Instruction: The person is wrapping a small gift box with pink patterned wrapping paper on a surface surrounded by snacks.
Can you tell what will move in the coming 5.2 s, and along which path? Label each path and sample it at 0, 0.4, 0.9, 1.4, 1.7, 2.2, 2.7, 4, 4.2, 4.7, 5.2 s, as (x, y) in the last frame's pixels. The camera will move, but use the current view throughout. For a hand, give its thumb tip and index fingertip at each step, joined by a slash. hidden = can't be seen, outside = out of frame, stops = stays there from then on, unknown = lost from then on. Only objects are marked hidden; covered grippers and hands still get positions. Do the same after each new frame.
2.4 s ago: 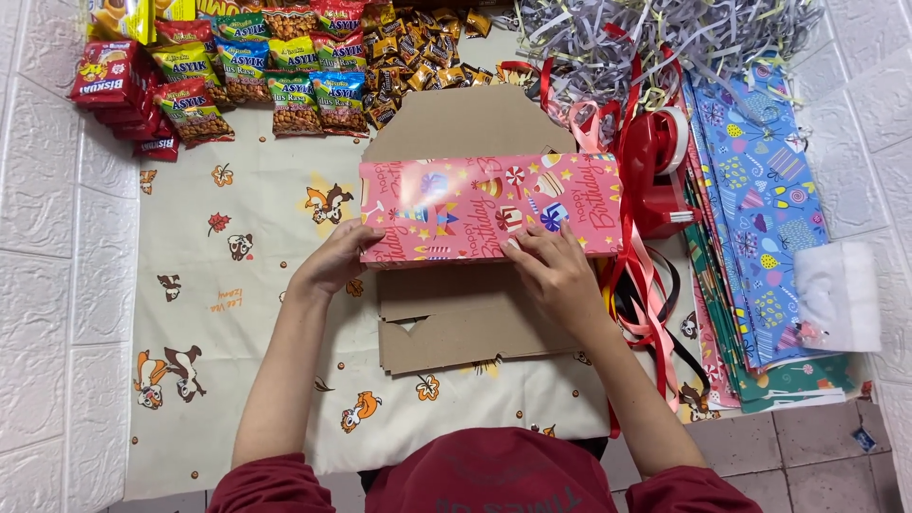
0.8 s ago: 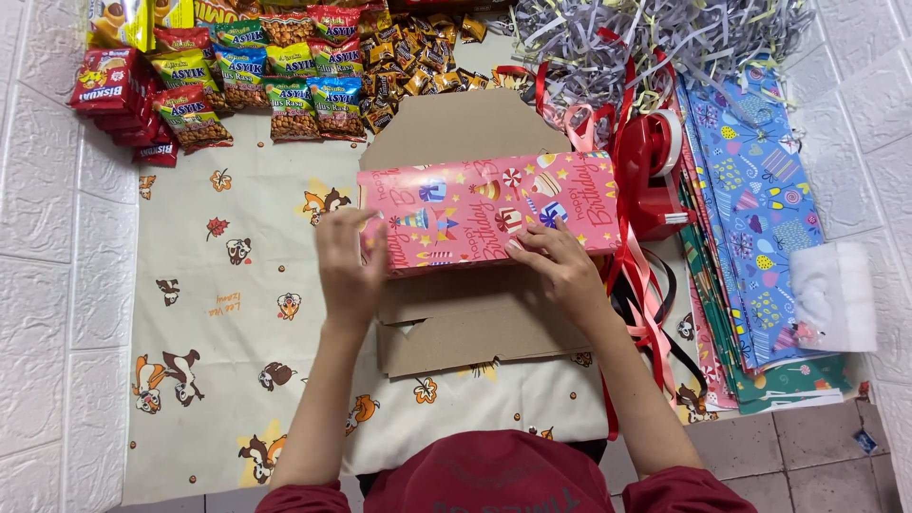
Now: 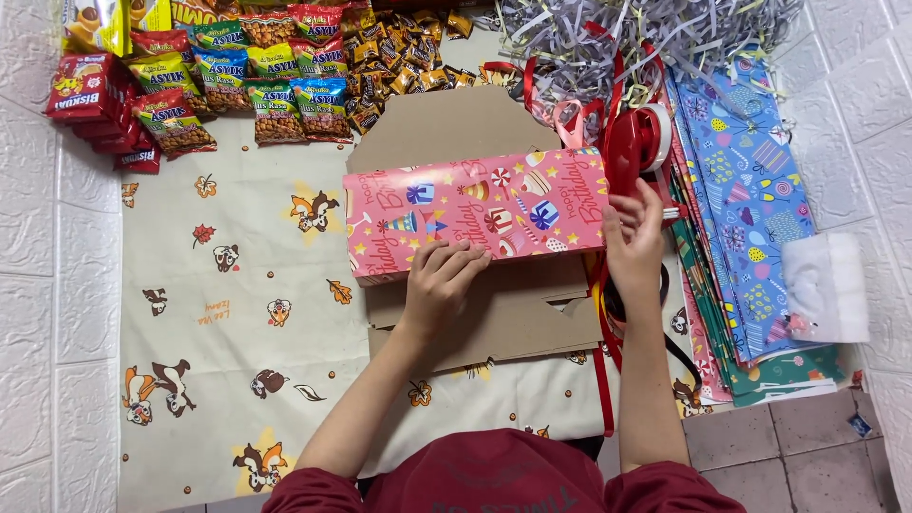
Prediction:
left hand: (474, 260)/(487, 261) (477, 260)/(487, 259) (476, 261)/(487, 256) (325, 229)/(335, 229) (375, 241)/(378, 242) (387, 232)/(388, 236) (384, 235)/(390, 237) (458, 261)/(469, 255) (461, 263)/(472, 259) stops
right hand: (608, 211)/(641, 180) (572, 213)/(585, 178) (503, 266)/(492, 255) (498, 269)/(490, 264) (499, 269)/(490, 265) (501, 265)/(492, 263) (500, 264)/(494, 263) (522, 249)/(503, 242) (552, 243)/(528, 242) (602, 229)/(576, 219) (518, 270)/(494, 258)

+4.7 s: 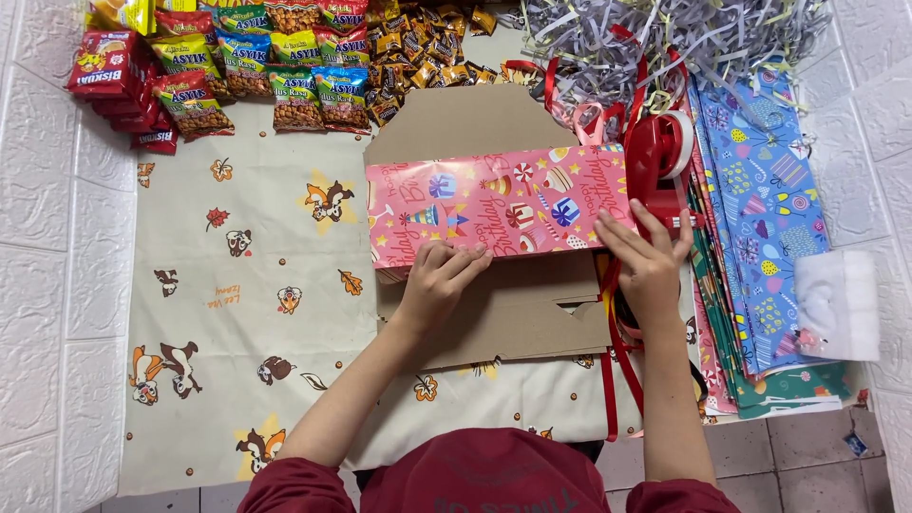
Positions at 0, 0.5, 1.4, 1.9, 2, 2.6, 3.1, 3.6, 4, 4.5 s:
left hand: (476, 263)/(488, 256) (477, 264)/(489, 256) (362, 235)/(379, 237) (356, 217)/(366, 216) (363, 207)/(368, 206) (369, 198)/(371, 195) (368, 191)/(372, 186) (381, 211)/(386, 214) (388, 210)/(395, 213) (389, 210)/(396, 202)
right hand: (618, 234)/(593, 222) (532, 270)/(510, 257) (528, 263)/(503, 258) (528, 265)/(502, 259) (526, 265)/(502, 257) (487, 249)/(480, 247) (481, 257)/(470, 250) (479, 256)/(471, 250) (503, 266)/(491, 239) (566, 250)/(549, 240)

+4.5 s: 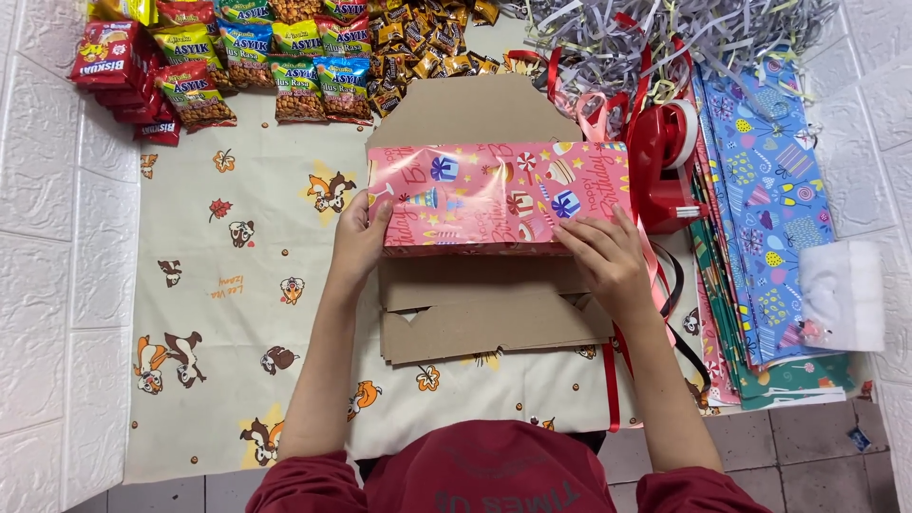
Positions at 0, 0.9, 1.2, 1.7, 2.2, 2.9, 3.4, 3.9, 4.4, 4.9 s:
gift box in pink patterned wrapping paper: (499, 200) (499, 200) (493, 207) (473, 220) (468, 219) (481, 201) stops
left hand: (392, 199)/(400, 191) (387, 200)/(393, 192) (381, 224)/(384, 210) (356, 248)/(355, 235) (481, 270)/(491, 267) (488, 247)/(500, 250) (491, 247)/(498, 251) (437, 252)/(444, 252) (346, 248)/(351, 249) (354, 231)/(360, 230)
right hand: (570, 239)/(552, 229) (568, 249)/(554, 240) (571, 248)/(552, 242) (555, 260)/(532, 256) (556, 257)/(531, 255) (624, 216)/(638, 192) (514, 253)/(500, 243) (510, 247)/(499, 244) stops

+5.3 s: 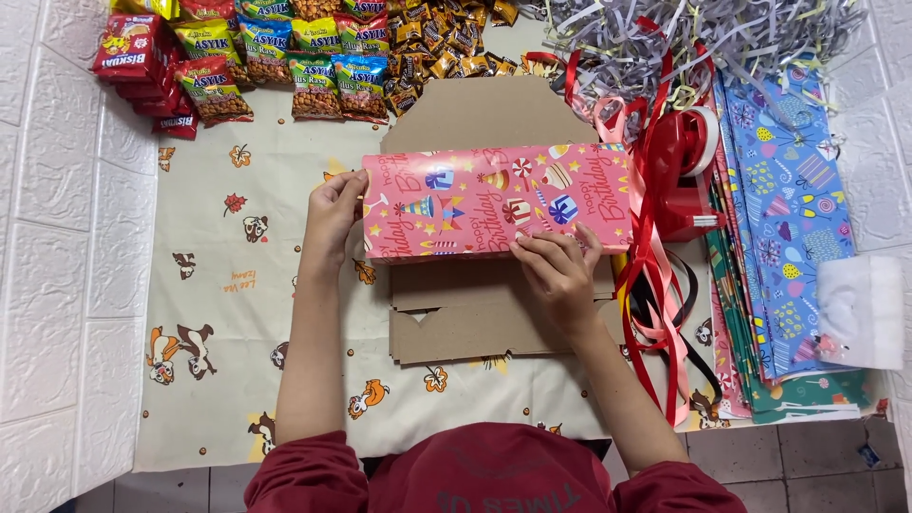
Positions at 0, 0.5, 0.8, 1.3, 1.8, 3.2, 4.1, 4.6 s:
left hand: (365, 178)/(373, 179) (358, 171)/(346, 158) (495, 248)/(500, 232) (501, 242)/(506, 242) (494, 274)/(510, 253) (481, 247)/(512, 229) (489, 243)/(507, 230) (488, 241)/(508, 231)
right hand: (522, 250)/(511, 249) (522, 249)/(511, 248) (525, 246)/(516, 240) (524, 241)/(519, 240) (526, 236)/(523, 242) (523, 239)/(515, 238) (622, 247)/(601, 228) (609, 230)/(643, 200)

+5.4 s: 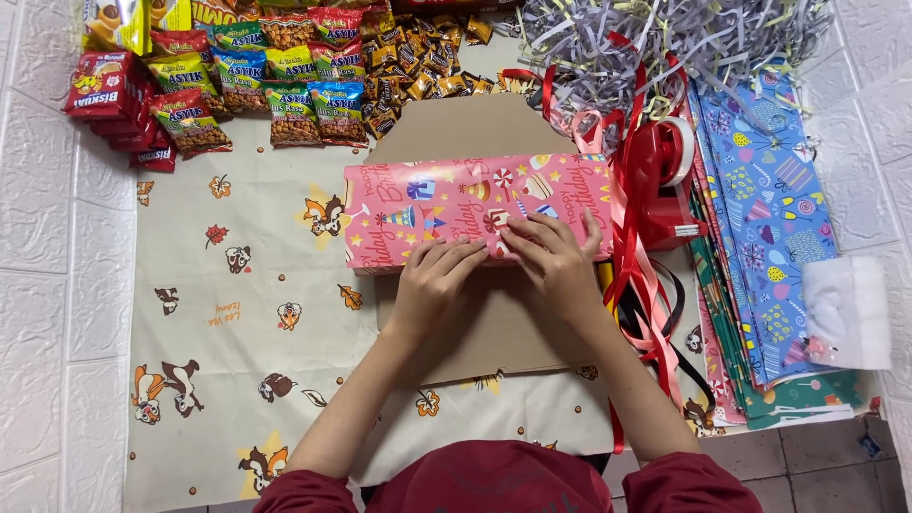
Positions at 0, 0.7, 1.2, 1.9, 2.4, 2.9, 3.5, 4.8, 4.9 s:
left hand: (476, 259)/(488, 251) (471, 255)/(484, 250) (471, 256)/(484, 252) (471, 256)/(484, 251) (472, 256)/(484, 251) (473, 258)/(485, 251) (472, 257)/(486, 252) (377, 259)/(340, 244) (345, 239)/(295, 227)
right hand: (506, 255)/(501, 234) (504, 254)/(501, 236) (527, 254)/(520, 231) (583, 244)/(637, 194) (603, 240)/(624, 210) (622, 242)/(593, 232) (624, 247)/(639, 220) (502, 259)/(496, 256) (503, 259)/(495, 256)

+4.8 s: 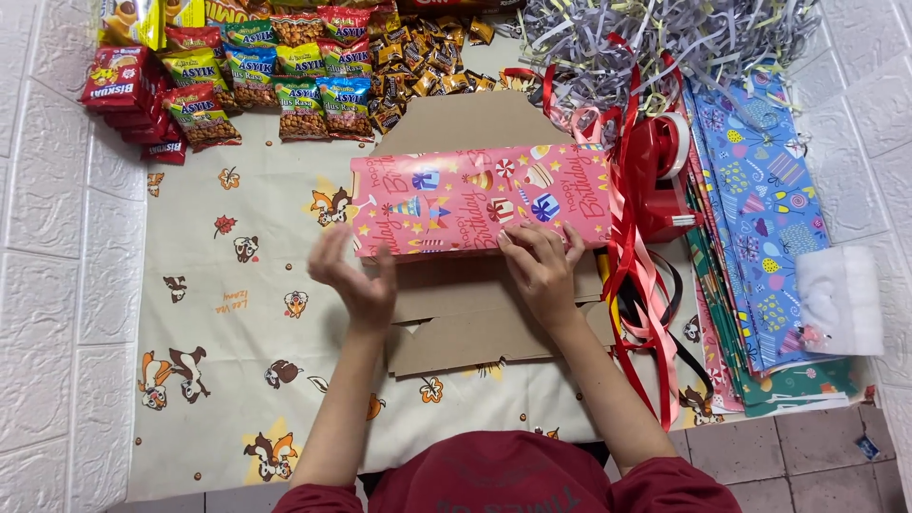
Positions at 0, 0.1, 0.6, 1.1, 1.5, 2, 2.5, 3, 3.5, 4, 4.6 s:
left hand: (383, 244)/(348, 228) (352, 225)/(303, 213) (374, 232)/(344, 207) (480, 286)/(486, 274) (492, 248)/(494, 220) (483, 241)/(492, 219) (487, 243)/(493, 220) (486, 251)/(494, 227) (485, 250)/(491, 225) (478, 255)/(481, 240) (475, 247)/(482, 236)
right hand: (504, 247)/(497, 243) (505, 247)/(497, 243) (505, 246)/(498, 243) (511, 204)/(504, 204) (521, 132)/(515, 125) (517, 138)/(504, 138) (502, 144)/(505, 155) (499, 149)/(500, 153) (493, 151)/(494, 157) (512, 229)/(496, 214) (511, 248)/(499, 245)

